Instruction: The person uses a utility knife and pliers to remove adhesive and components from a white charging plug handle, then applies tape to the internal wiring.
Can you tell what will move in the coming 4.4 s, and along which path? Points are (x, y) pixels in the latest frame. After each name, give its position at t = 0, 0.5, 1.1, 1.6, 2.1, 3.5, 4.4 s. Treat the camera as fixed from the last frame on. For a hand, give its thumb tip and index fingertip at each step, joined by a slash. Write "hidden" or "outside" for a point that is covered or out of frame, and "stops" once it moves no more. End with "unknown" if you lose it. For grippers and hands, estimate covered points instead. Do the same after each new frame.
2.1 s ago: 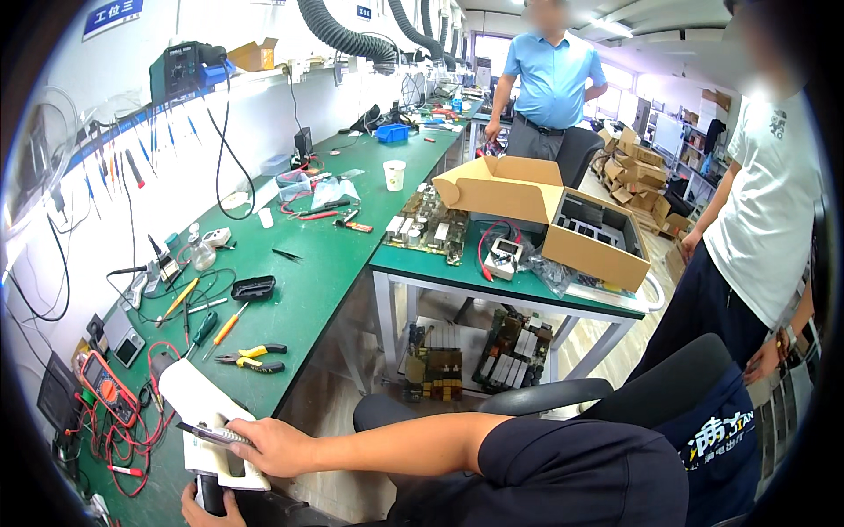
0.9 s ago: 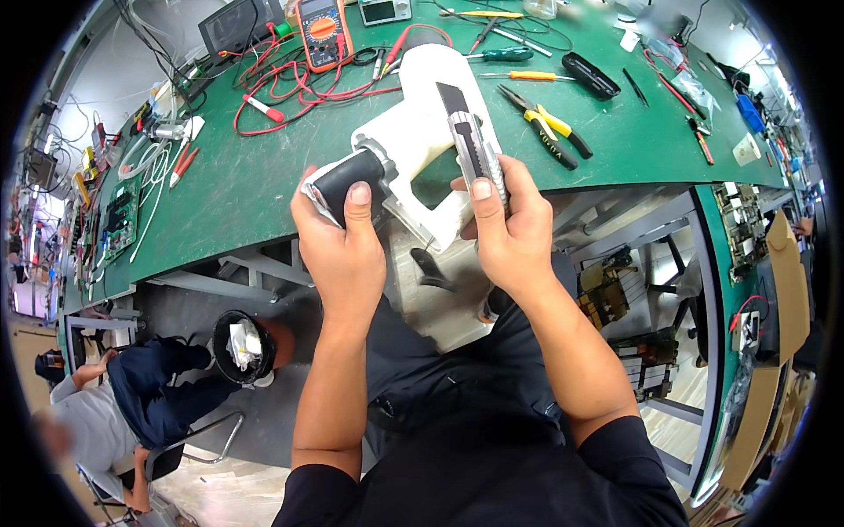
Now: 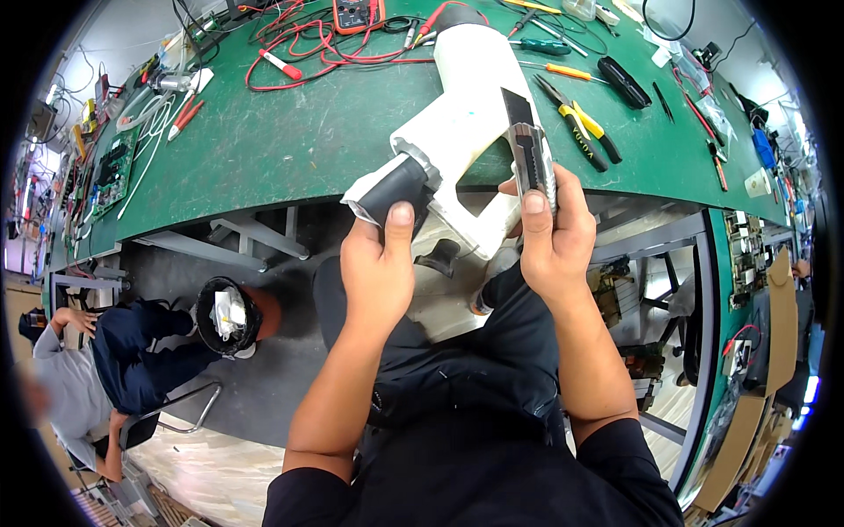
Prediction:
white charging plug handle with cable stub: (462, 116) (461, 112) (488, 110) (497, 110) (497, 108) (503, 107) (512, 107)
silver utility knife: (530, 158) (527, 167) (543, 255) (566, 206) (571, 195) (597, 196) (592, 221)
left hand: (399, 201)/(397, 209) (413, 212)/(386, 173) (483, 233)/(444, 203) (508, 229)/(502, 218) (523, 209)/(522, 217) (553, 175)/(561, 211) (554, 176)/(557, 204)
right hand: (523, 190)/(528, 162) (528, 200)/(536, 166) (537, 287)/(556, 236) (605, 241)/(596, 188) (638, 215)/(614, 178) (633, 201)/(629, 186) (647, 248)/(635, 220)

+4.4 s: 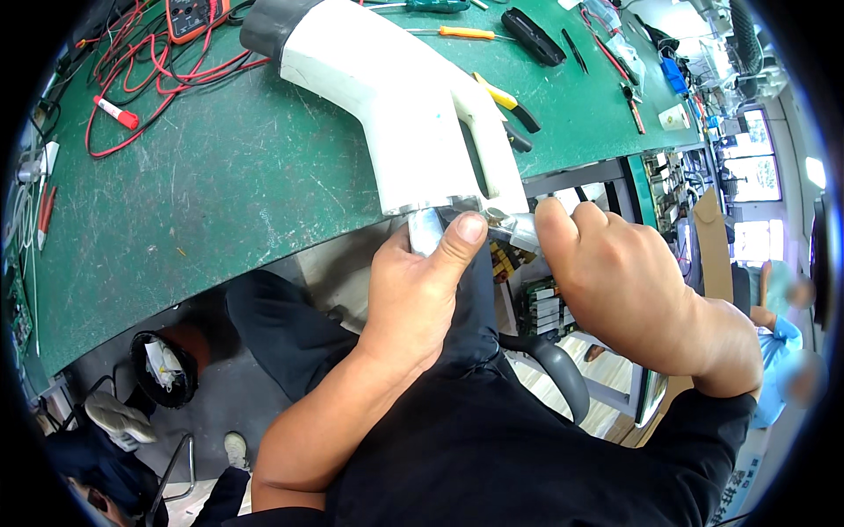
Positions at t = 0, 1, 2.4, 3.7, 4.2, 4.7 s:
silver utility knife: (517, 231) (511, 240) (511, 250) (498, 259) (510, 249) (508, 246)
left hand: (475, 206)/(474, 216) (472, 210)/(464, 225) (472, 207)/(463, 229) (476, 208)/(463, 223) (466, 217)/(459, 230) (467, 213)/(463, 224)
right hand: (581, 253)/(569, 229) (554, 260)/(558, 236) (555, 271)/(561, 276) (522, 285)/(534, 280) (530, 278)/(540, 267) (527, 272)/(538, 264)

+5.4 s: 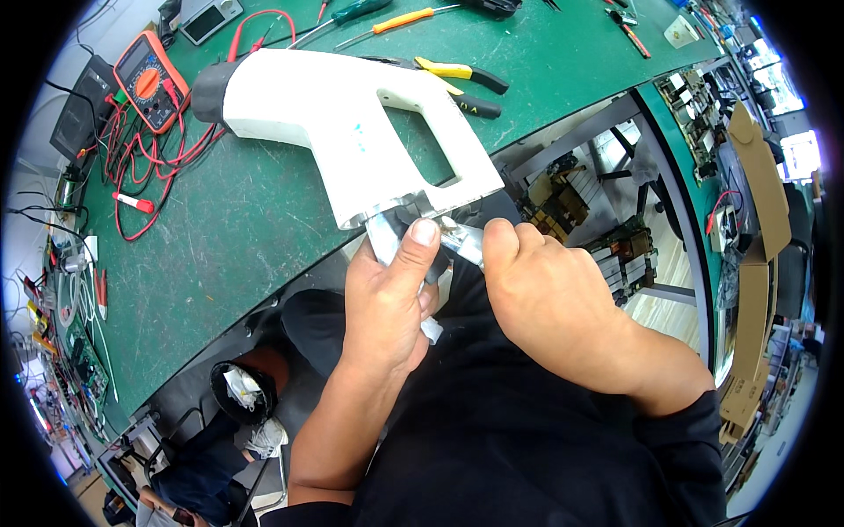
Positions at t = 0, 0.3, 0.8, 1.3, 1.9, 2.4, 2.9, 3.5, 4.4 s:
white charging plug handle with cable stub: (348, 126) (349, 125) (345, 126) (348, 122) (354, 110) (347, 116) (343, 116) (358, 116) (368, 105)
silver utility knife: (464, 241) (467, 242) (477, 233) (472, 240) (507, 54) (504, 38) stops
left hand: (421, 212)/(432, 225) (423, 212)/(433, 224) (423, 214)/(436, 222) (427, 210)/(433, 223) (411, 215)/(430, 225) (344, 223)/(431, 221) (390, 213)/(441, 230) (385, 209)/(433, 240) (402, 204)/(423, 237)
right hand: (505, 262)/(514, 260) (502, 262)/(510, 254) (512, 251)/(519, 244) (506, 258)/(515, 253) (514, 71)/(531, 58) (437, 284)/(443, 222) (440, 247)/(464, 236) (429, 217)/(443, 246) (432, 217)/(443, 247)

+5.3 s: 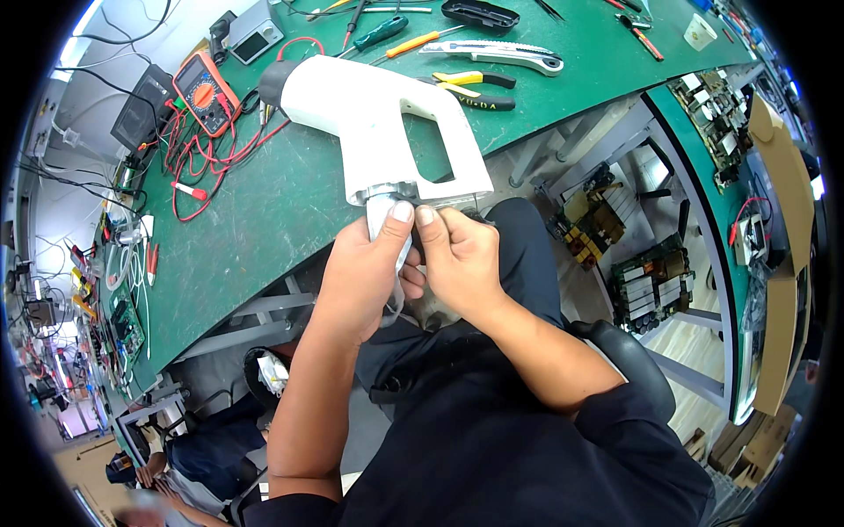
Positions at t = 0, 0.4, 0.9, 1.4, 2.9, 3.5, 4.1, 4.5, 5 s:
white charging plug handle with cable stub: (372, 121) (369, 124) (376, 121) (383, 117) (372, 127) (366, 127) (381, 126) (386, 125) (389, 124)
left hand: (399, 202)/(414, 235) (395, 204)/(415, 229) (405, 196)/(422, 227) (397, 200)/(414, 230) (363, 216)/(394, 241) (370, 207)/(394, 238) (374, 200)/(392, 238) (354, 217)/(392, 227) (379, 225)/(412, 235)
right hand: (416, 214)/(423, 243) (415, 227)/(435, 231) (426, 201)/(426, 229) (419, 219)/(420, 226) (400, 219)/(368, 240) (391, 230)/(374, 227) (395, 224)/(384, 210) (397, 276)/(436, 253) (405, 262)/(435, 254)

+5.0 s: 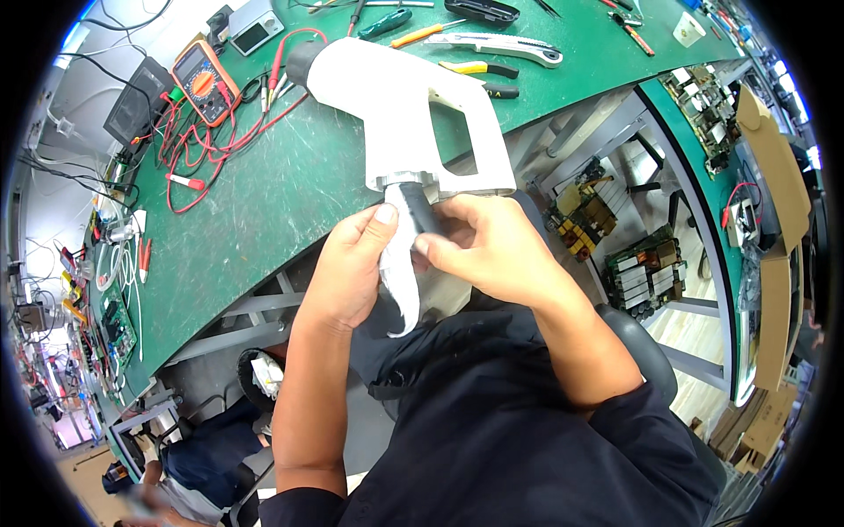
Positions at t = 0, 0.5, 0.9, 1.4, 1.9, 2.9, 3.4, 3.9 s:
white charging plug handle with cable stub: (398, 105) (401, 104) (406, 106) (404, 105) (400, 115) (378, 113) (380, 112) (390, 111)
left hand: (389, 204)/(419, 216) (413, 184)/(435, 215) (397, 187)/(425, 217) (386, 187)/(418, 220) (402, 214)/(397, 249) (370, 311)/(368, 260) (368, 303)/(355, 265) (406, 300)/(351, 236)
right hand: (416, 241)/(443, 235) (429, 211)/(452, 230) (430, 214)/(431, 238) (417, 221)/(425, 236) (406, 248)/(436, 253) (384, 247)/(413, 250) (392, 244)/(420, 254) (403, 236)/(416, 258)

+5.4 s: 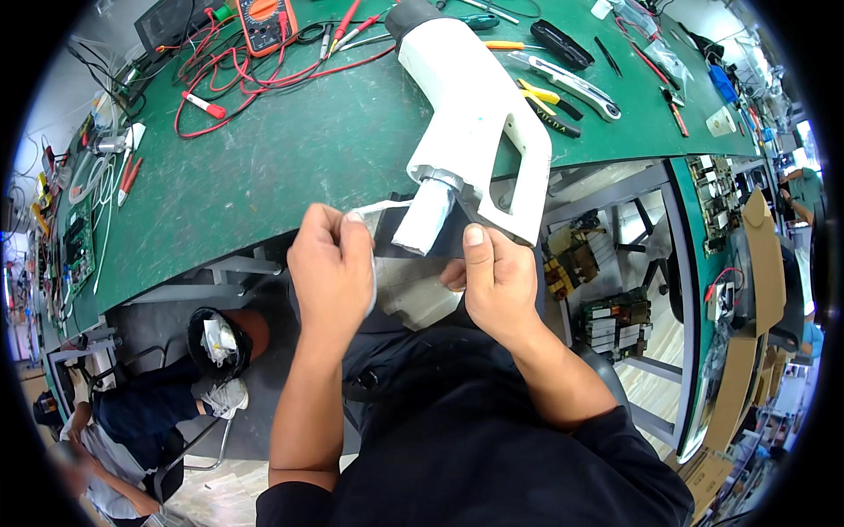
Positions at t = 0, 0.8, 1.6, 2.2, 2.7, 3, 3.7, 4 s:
white charging plug handle with cable stub: (470, 108) (472, 118) (468, 113) (442, 100) (469, 110) (469, 106) (439, 109) (440, 112)
silver utility knife: (574, 86) (574, 86) (574, 86) (574, 86) (574, 86) (574, 86) (563, 73) (608, 103)
left hand: (354, 214)/(350, 238) (470, 279)/(467, 246) (454, 246)/(436, 205) (417, 237)/(424, 197) (424, 229)/(436, 204) (437, 226)/(429, 201) (392, 230)/(370, 202) (417, 237)/(392, 199)
right hand: (468, 226)/(455, 260) (479, 231)/(464, 220) (468, 223)/(446, 221) (483, 286)/(475, 269) (570, 217)/(578, 190) (573, 129)/(580, 103) (572, 91)/(581, 72) (597, 149)/(613, 127)

